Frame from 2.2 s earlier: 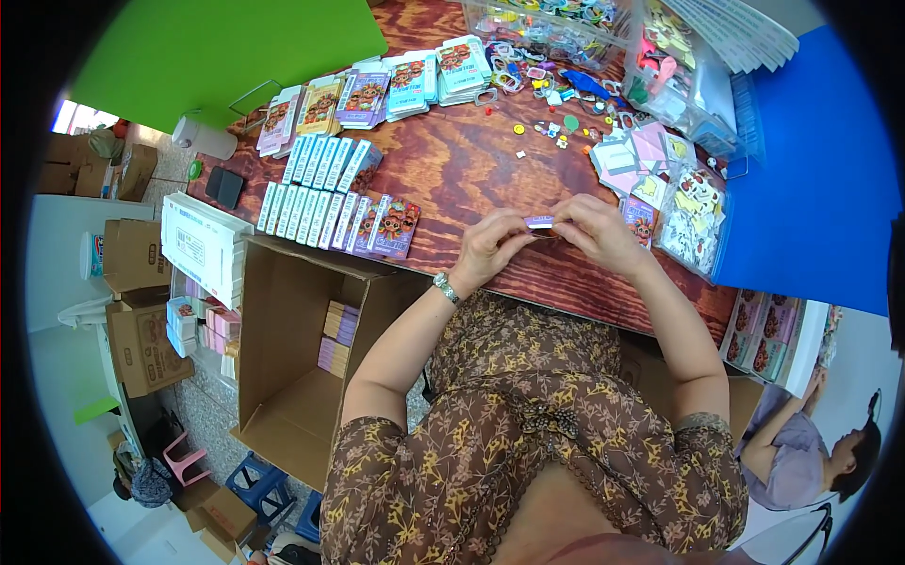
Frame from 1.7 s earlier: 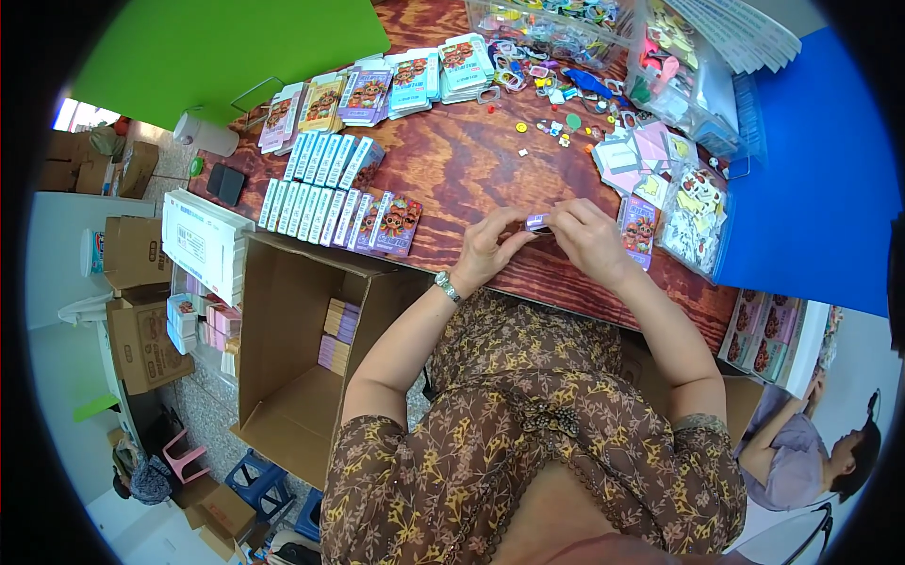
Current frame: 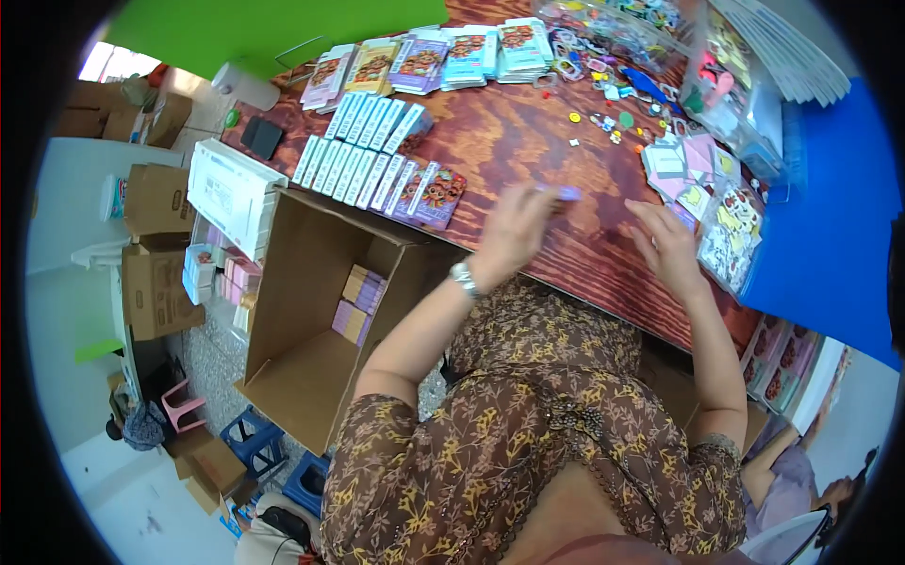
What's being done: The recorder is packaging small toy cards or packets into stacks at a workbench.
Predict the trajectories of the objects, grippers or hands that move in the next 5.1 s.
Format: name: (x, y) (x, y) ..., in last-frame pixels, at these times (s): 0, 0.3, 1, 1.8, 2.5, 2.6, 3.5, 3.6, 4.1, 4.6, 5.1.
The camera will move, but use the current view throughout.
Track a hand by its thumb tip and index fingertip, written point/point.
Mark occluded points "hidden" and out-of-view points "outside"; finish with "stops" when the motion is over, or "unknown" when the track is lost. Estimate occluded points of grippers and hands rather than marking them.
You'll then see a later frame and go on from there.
purple printed toy box: (560, 195) (451, 209) (436, 209) stops
purple printed toy box: (680, 218) (673, 234) (631, 225) (590, 213) (586, 204) (578, 200) (577, 196) (579, 196) (574, 210) (570, 204) (573, 211)
small pastel card with gray border: hidden hidden hidden (656, 154) (589, 203) (571, 205) (575, 203) (579, 200) hidden hidden hidden
blue plastic toy: (643, 83) (643, 83) (643, 83) (643, 83) (643, 83) (643, 83) (630, 86) (625, 99) (578, 180) (584, 193) (577, 201)
left hand: (547, 213)/(555, 195) (453, 188)/(448, 163) (605, 261)/(595, 190) (588, 233)/(568, 185) (584, 228)/(562, 181) (580, 227)/(553, 180) (586, 229)/(554, 174) (587, 225)/(557, 172) (588, 222)/(559, 175) (583, 223)/(556, 174) (581, 225)/(562, 177)
right hand: (633, 230)/(630, 206) (659, 283)/(661, 230) (632, 221)/(626, 202) (666, 167)/(663, 151) (602, 227)/(591, 205) (606, 197)/(599, 182) (654, 97)/(643, 86) (650, 107)/(638, 97) (616, 183)/(602, 175) (611, 222)/(609, 216) (594, 209)/(588, 182)

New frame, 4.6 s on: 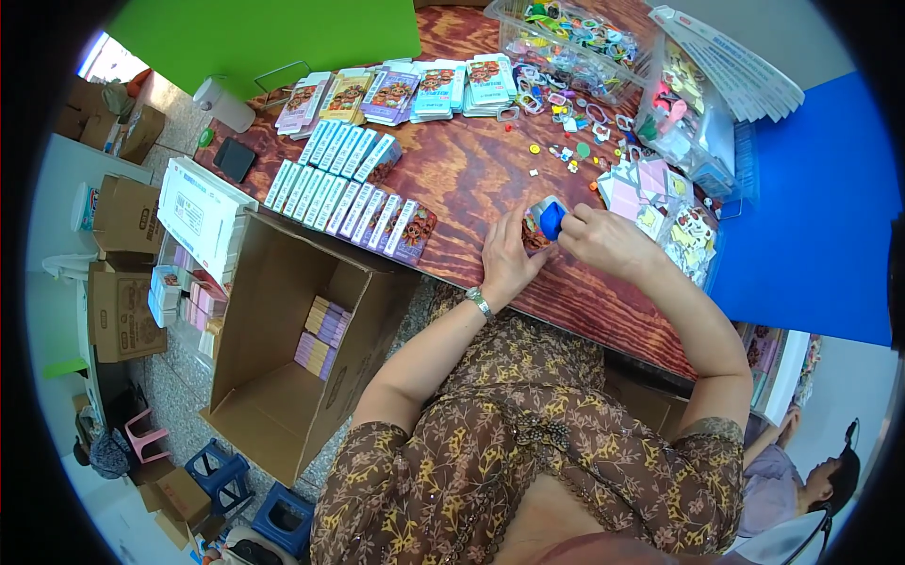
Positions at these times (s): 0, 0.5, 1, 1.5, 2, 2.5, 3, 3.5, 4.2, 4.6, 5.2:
purple printed toy box: (540, 226) (542, 233) (555, 232) (534, 234) (528, 235) (530, 235) (536, 232) (557, 233) (553, 233) (552, 237) (552, 244)
blue plastic toy: (552, 219) (545, 226) (556, 226) (533, 227) (527, 230) (529, 230) (534, 227) (554, 228) hidden hidden hidden
small cartoon sticker: hidden hidden hidden hidden hidden hidden (681, 251) (584, 230) (562, 232) (551, 234) (554, 246)
left hand: (550, 249)/(525, 203) (548, 250)/(532, 205) (554, 250)/(539, 207) (552, 248)/(528, 207) (547, 247)/(524, 213) (548, 248)/(525, 213) (551, 248)/(529, 209) (556, 253)/(546, 209) (557, 255)/(532, 206) (551, 263)/(536, 217) (536, 251)/(540, 240)
right hand: (576, 246)/(575, 241) (561, 234)/(556, 209) (567, 260)/(567, 208) (680, 243)/(694, 223) (689, 260)/(696, 243) (662, 263)/(664, 253) (677, 254)/(679, 252) (601, 233)/(603, 224) (570, 244)/(564, 228) (568, 256)/(569, 236) (571, 245)/(565, 235)

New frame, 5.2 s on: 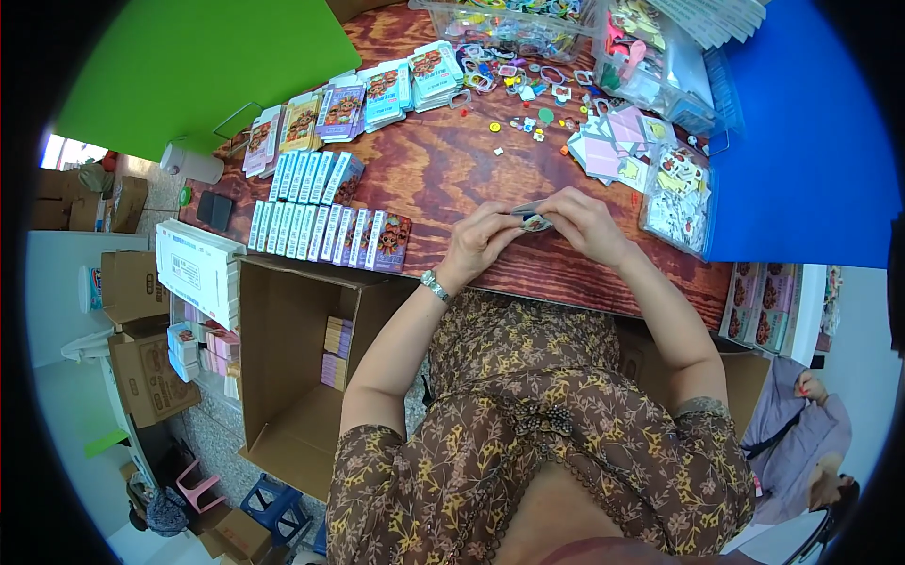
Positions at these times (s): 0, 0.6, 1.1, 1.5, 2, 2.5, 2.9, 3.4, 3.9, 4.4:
purple printed toy box: (530, 222) (525, 224) (522, 226) (531, 227) (534, 226) (417, 222) (414, 234) (409, 249) stops
left hand: (517, 232)/(518, 220) (517, 234)/(505, 216) (518, 234)/(513, 212) (521, 237)/(523, 222) (521, 238)/(523, 215) (431, 240)/(428, 204) (411, 224)/(405, 192) (319, 123)/(312, 112) (342, 112)/(324, 110) (323, 131)/(301, 123)
right hand: (550, 218)/(542, 209) (546, 229)/(539, 217) (540, 240)/(535, 230) (553, 245)/(542, 214) (547, 233)/(538, 205) (454, 260)/(439, 218) (439, 267)/(424, 217) (452, 250)/(441, 207) (455, 249)/(443, 225) (454, 248)/(442, 231)

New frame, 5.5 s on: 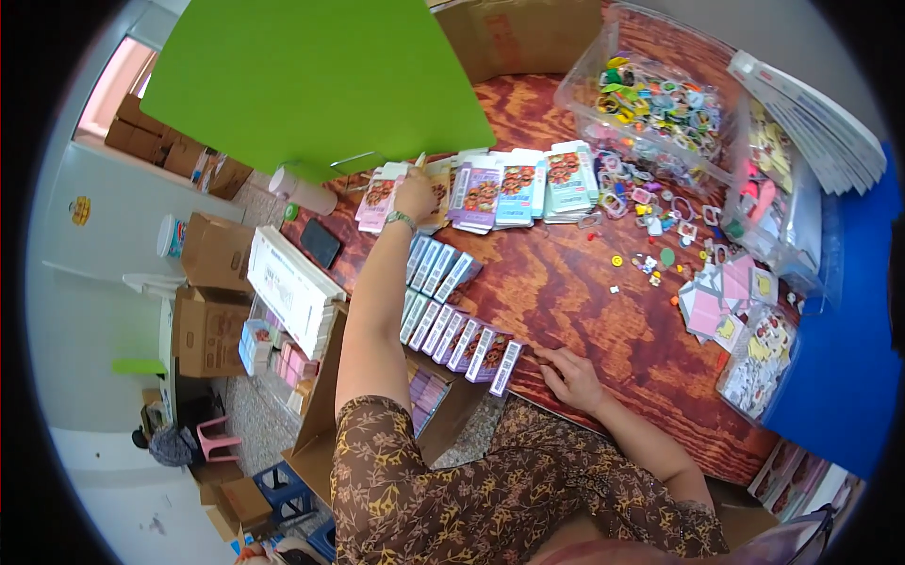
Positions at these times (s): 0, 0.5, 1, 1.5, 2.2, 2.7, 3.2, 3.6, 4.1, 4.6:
stack of flat yellow cartons: (421, 165) (533, 170) (652, 359) (633, 368) (621, 327) (611, 324) (607, 321) (593, 334) stops
yellow printed toy box: hidden hidden hidden hidden hidden hidden (617, 331) (630, 365) (641, 374) (656, 401)
left hand: (426, 187)/(413, 175) (502, 208)/(507, 180) (622, 379)/(641, 358) (616, 398)/(632, 346) (600, 360)/(606, 312) (600, 358)/(584, 301) (617, 363)/(588, 308) (637, 383)/(615, 332) (641, 396)/(638, 352) (644, 409)/(657, 377)
right hand: (545, 367)/(541, 350) (560, 345)/(559, 323) (649, 352)/(646, 339) (642, 362)/(644, 346) (615, 341)/(624, 322) (637, 339)/(641, 319) (636, 348)/(645, 326) (647, 381)/(661, 367) (650, 409)/(664, 400) (677, 416)/(681, 402)

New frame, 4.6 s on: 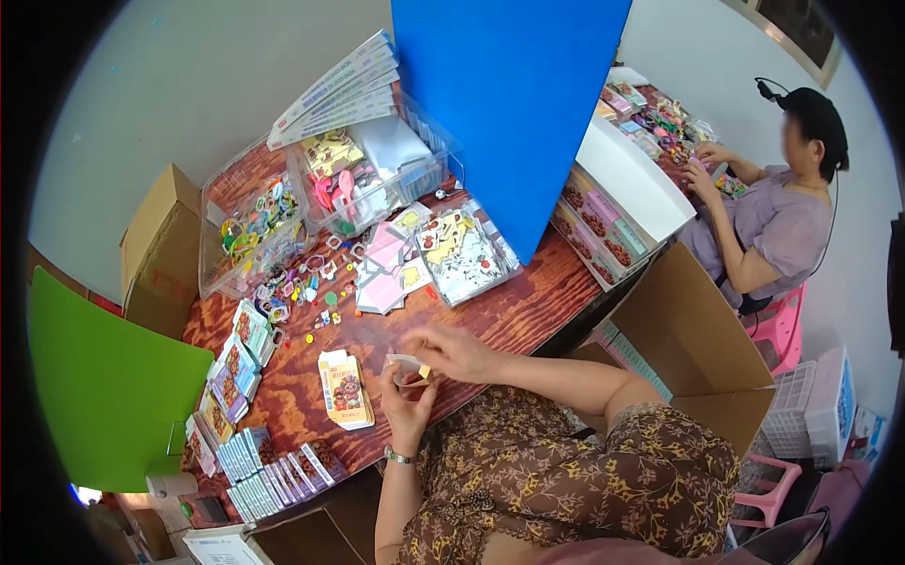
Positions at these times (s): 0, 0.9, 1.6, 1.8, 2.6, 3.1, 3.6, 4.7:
left hand: (433, 384)/(396, 363) (439, 377)/(378, 351) (435, 376)/(387, 351) (440, 376)/(401, 348) (437, 378)/(378, 348) (449, 379)/(388, 345) (446, 383)/(379, 343) (428, 387)/(370, 356)
right hand: (414, 364)/(409, 355) (421, 365)/(407, 360) (427, 373)/(401, 353) (422, 372)/(400, 358) (422, 378)/(402, 354) (439, 363)/(423, 356) (434, 369)/(415, 363) (433, 383)/(417, 375)

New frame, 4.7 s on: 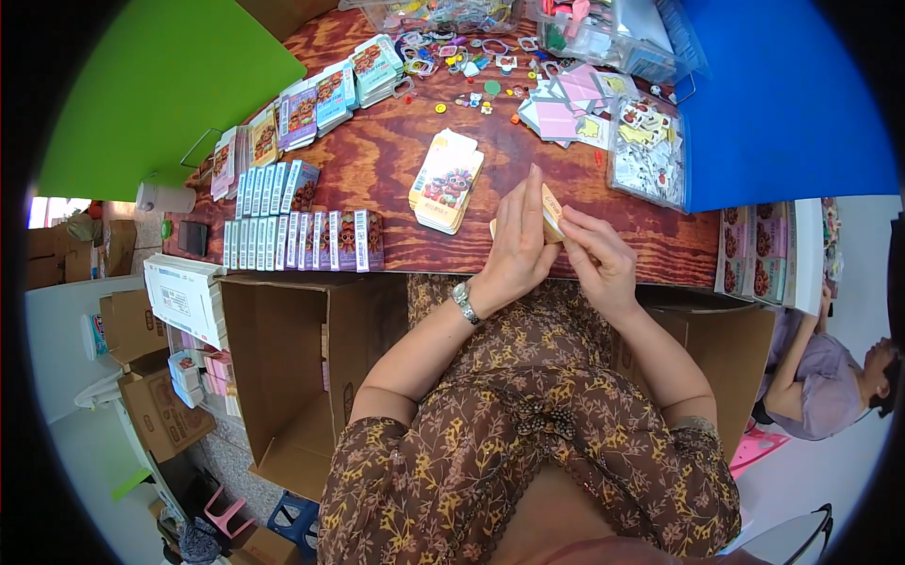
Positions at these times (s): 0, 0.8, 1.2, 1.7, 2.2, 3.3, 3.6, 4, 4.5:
yellow printed toy box: (546, 216) (544, 228) (531, 227) (544, 227) (546, 224) (607, 209) stops
yellow printed toy box: hidden hidden hidden hidden hidden (429, 151) (445, 143) (500, 155) (504, 168)
left hand: (550, 238)/(533, 167) (559, 249)/(529, 175) (540, 256)/(524, 187) (544, 260)/(538, 188) (552, 252)/(530, 182) (445, 180)/(404, 129) (467, 173)/(429, 117) (513, 188)/(483, 129) (510, 206)/(488, 149)
right hand: (567, 241)/(561, 222) (567, 244)/(557, 220) (529, 245)/(543, 199) (542, 239)/(559, 200) (563, 240)/(571, 193) (551, 176)/(540, 171) (528, 172)/(521, 151) (520, 174)/(525, 145) (524, 196)/(526, 176)

